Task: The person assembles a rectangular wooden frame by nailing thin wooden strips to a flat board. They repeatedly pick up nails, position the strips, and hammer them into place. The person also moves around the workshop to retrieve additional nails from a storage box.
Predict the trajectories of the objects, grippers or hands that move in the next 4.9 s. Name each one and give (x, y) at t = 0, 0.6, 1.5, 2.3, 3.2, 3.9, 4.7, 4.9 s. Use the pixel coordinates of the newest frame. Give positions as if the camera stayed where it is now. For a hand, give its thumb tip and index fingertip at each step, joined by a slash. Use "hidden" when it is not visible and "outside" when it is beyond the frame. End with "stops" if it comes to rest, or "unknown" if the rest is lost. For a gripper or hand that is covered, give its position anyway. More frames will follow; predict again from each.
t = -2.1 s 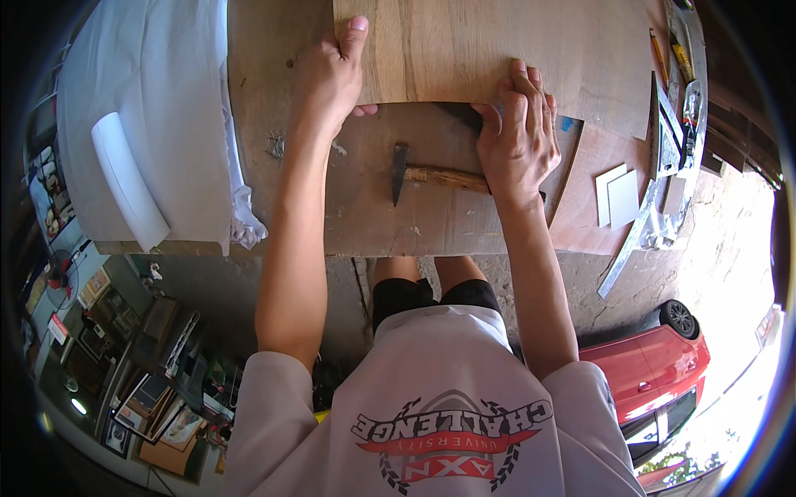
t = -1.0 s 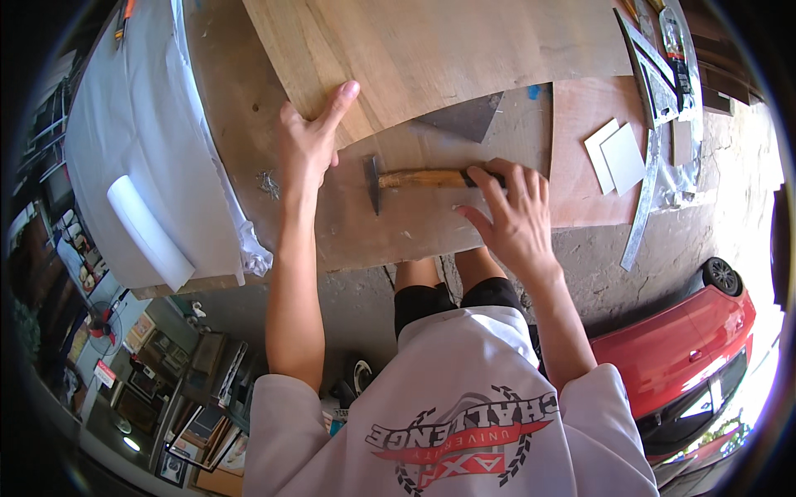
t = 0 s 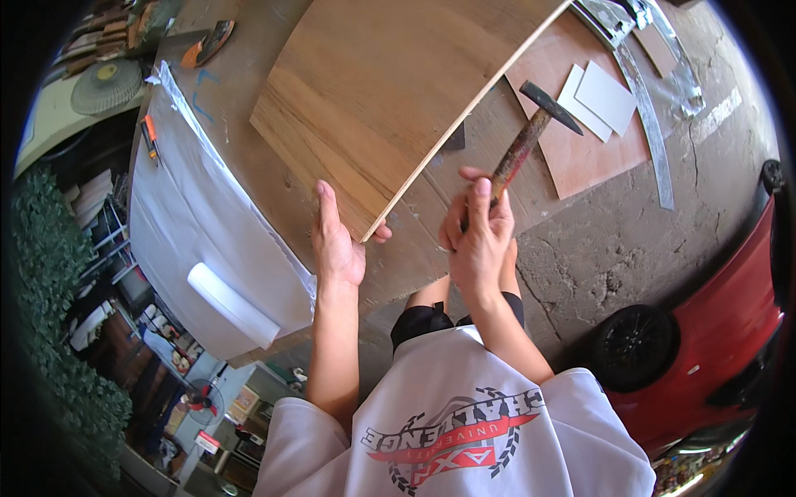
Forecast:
rectangular plywood board: (392, 81) (412, 50) (234, 86) (251, 121) (251, 131) (257, 125) (214, 111) (258, 151)
wooden-handled hammer: (519, 149) (555, 82) outside hidden (701, 158) hidden hidden hidden
left hand: (313, 180)/(356, 182) (377, 207)/(416, 188) (198, 79)/(161, 28) (265, 100)/(264, 41) (261, 94)/(265, 34) (264, 88)/(270, 32) outside outside
right hand: (484, 182)/(463, 174) (463, 148)/(491, 123) (395, 24)/outside (677, 385)/(688, 341) (653, 380)/(658, 338) (708, 415)/(705, 348) (737, 307)/(712, 282) unknown

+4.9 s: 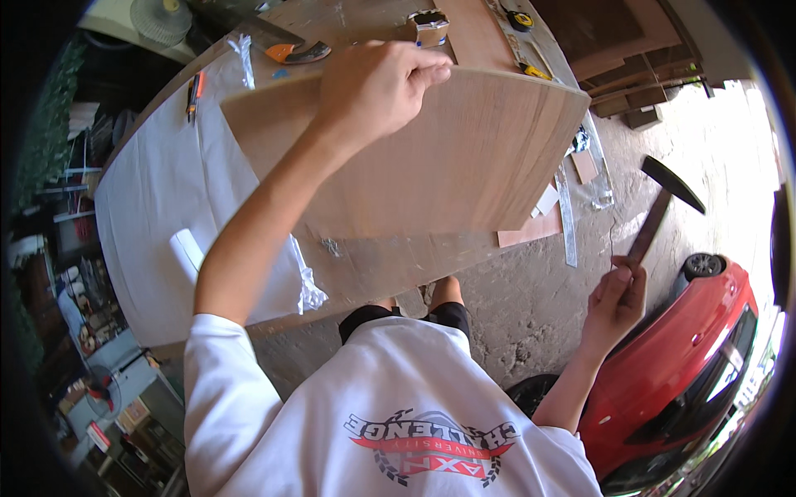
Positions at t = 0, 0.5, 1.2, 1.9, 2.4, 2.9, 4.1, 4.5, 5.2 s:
rectangular plywood board: (410, 155) (450, 231) (452, 237) (452, 241) (456, 237) (457, 237) (453, 331) (398, 214) (346, 158)
wooden-handled hammer: (652, 224) (554, 166) (468, 179) (476, 146) (523, 159) (469, 153) (480, 109) (480, 117) (480, 117)
left hand: (437, 73)/(434, 65) (397, 190)/(396, 195) (416, 195)/(412, 207) (418, 194)/(415, 204) (418, 194)/(415, 206) (418, 191)/(414, 202) (454, 362)/(428, 359) (415, 325)/(393, 298) (421, 285)/(413, 233)
right hand: (624, 265)/(612, 259) (564, 205)/(559, 209) (490, 202)/(491, 194) (493, 181)/(492, 176) (499, 183)/(496, 172) (490, 185)/(491, 183) (494, 125)/(500, 114) (493, 270)/(475, 219) (535, 209)/(519, 180)

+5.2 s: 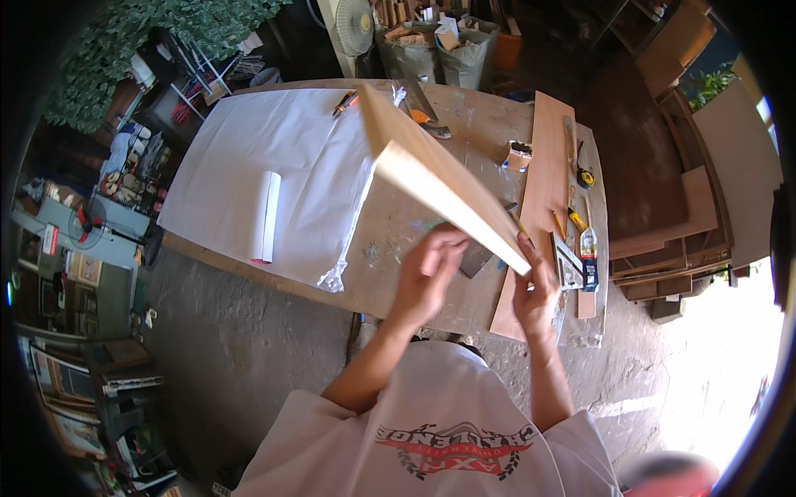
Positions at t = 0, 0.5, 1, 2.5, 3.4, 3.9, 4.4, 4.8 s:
rectangular plywood board: (435, 180) (431, 215) (230, 246) (261, 277) (393, 241) (429, 232) stops
small steel nail: hidden hidden hidden hidden hidden hidden (514, 296) (495, 298)
left hand: (442, 245)/(451, 222) (348, 251)/(365, 245) (233, 356)/(237, 328) (242, 365)/(246, 343) (359, 307)/(368, 292) (405, 286)/(409, 275) (430, 293)/(422, 302) (493, 303)/(493, 294)
right hand: (526, 271)/(521, 240) (518, 210)/(496, 194) (435, 273)/(434, 265) (389, 262)/(384, 257) (514, 274)/(513, 277) (534, 296)/(533, 297) (516, 301)/(520, 293) (500, 307)/(501, 293)

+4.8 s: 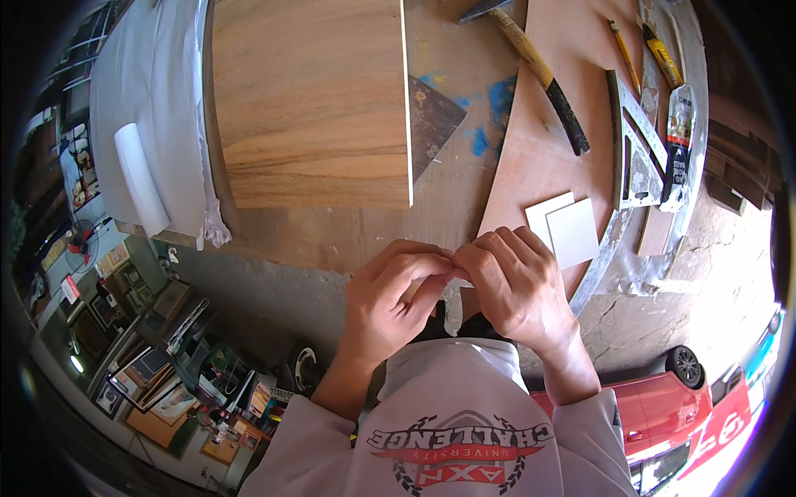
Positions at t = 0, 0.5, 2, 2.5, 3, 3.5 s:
wooden-handled hammer: (532, 62) (532, 62) (468, 169) (484, 166) (470, 166) (475, 245)
small steel nail: (453, 262) (399, 142) (415, 126) (420, 123) (420, 121) hidden
left hand: (448, 269)/(442, 260) (394, 149)/(391, 142) (416, 130)/(410, 130) (421, 130)/(412, 133) (419, 131)/(411, 130) (378, 235)/(402, 162)
right hand: (466, 279)/(465, 255) (553, 105)/(568, 86) (502, 223)/(510, 206) (502, 220)/(509, 203) (500, 224)/(507, 206) (473, 295)/(458, 281)

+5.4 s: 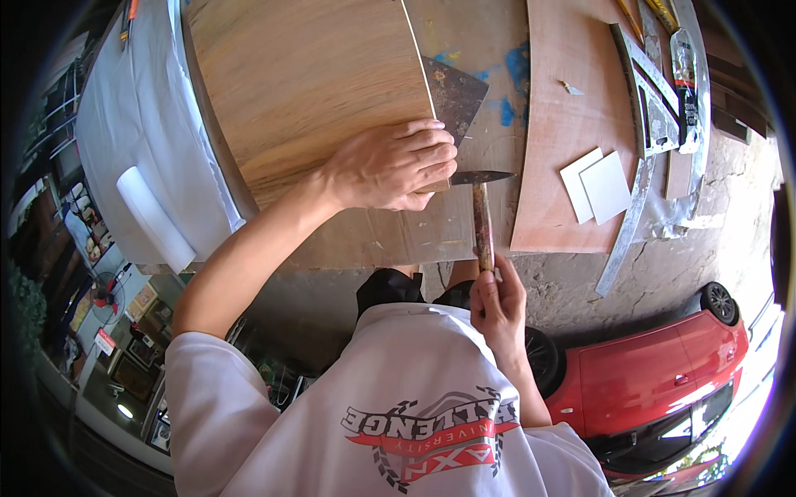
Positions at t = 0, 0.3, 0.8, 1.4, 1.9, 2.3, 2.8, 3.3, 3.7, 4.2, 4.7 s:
rectangular plywood board: (317, 87) (315, 85) (322, 104) (323, 107) (319, 109) (318, 105) (314, 109) (318, 102) (231, 102) stops
wooden-handled hammer: (483, 224) (529, 192) (536, 144) (554, 109) (600, 150) (510, 134) (613, 101) (601, 121) (554, 136) (550, 156) (500, 138)
left hand: (434, 191)/(445, 165) (442, 180)/(449, 165) (455, 181)/(451, 167) (458, 179)/(455, 162) (462, 180)/(457, 166) (460, 179)/(454, 169) (464, 177)/(451, 170) (450, 175)/(457, 165) (361, 224)/(360, 208) (369, 180)/(364, 170) (365, 225)/(359, 203)
right hand: (492, 270)/(485, 251) (530, 246)/(539, 224) (545, 197)/(552, 170) (558, 186)/(568, 157) (553, 192)/(563, 165) (539, 184)/(549, 159) (568, 203)/(573, 177) (582, 187)/(587, 163) (562, 198)/(578, 167) (545, 218)/(556, 184) (480, 220)/(467, 202)

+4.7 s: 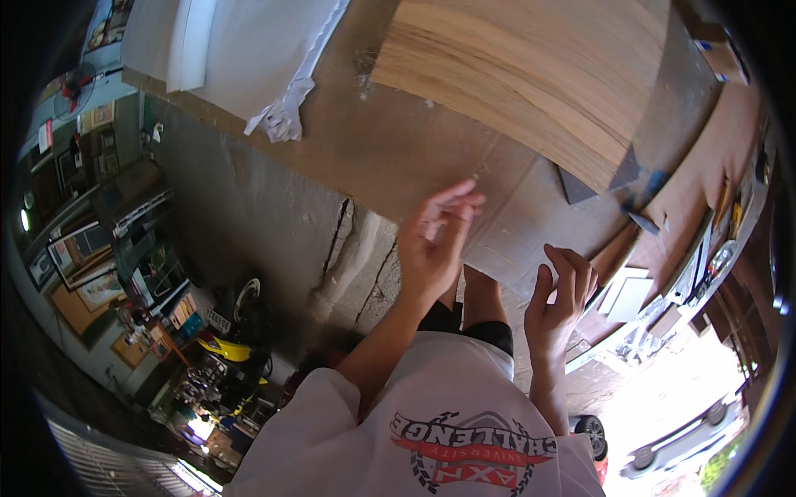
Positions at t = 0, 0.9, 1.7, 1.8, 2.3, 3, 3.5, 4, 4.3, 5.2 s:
small steel nail: hidden hidden hidden hidden hidden hidden (378, 68) (362, 76) (351, 86) (489, 213)
left hand: (464, 198)/(460, 171) (390, 129)/(386, 112) (374, 105)/(363, 84) (373, 104)/(363, 84) (370, 103)/(358, 84) (367, 102)/(360, 86) (365, 101)/(361, 86) (368, 89)/(352, 77) (348, 96)/(340, 89) (483, 217)/(481, 198)
right hand: (543, 266)/(549, 245) (413, 78)/(405, 71) (392, 67)/(380, 58) (393, 67)/(381, 58) (389, 53)/(379, 47) (394, 53)/(382, 45) (391, 60)/(381, 53) (369, 65)/(364, 61) (369, 75)/(359, 62) (499, 220)/(495, 209)

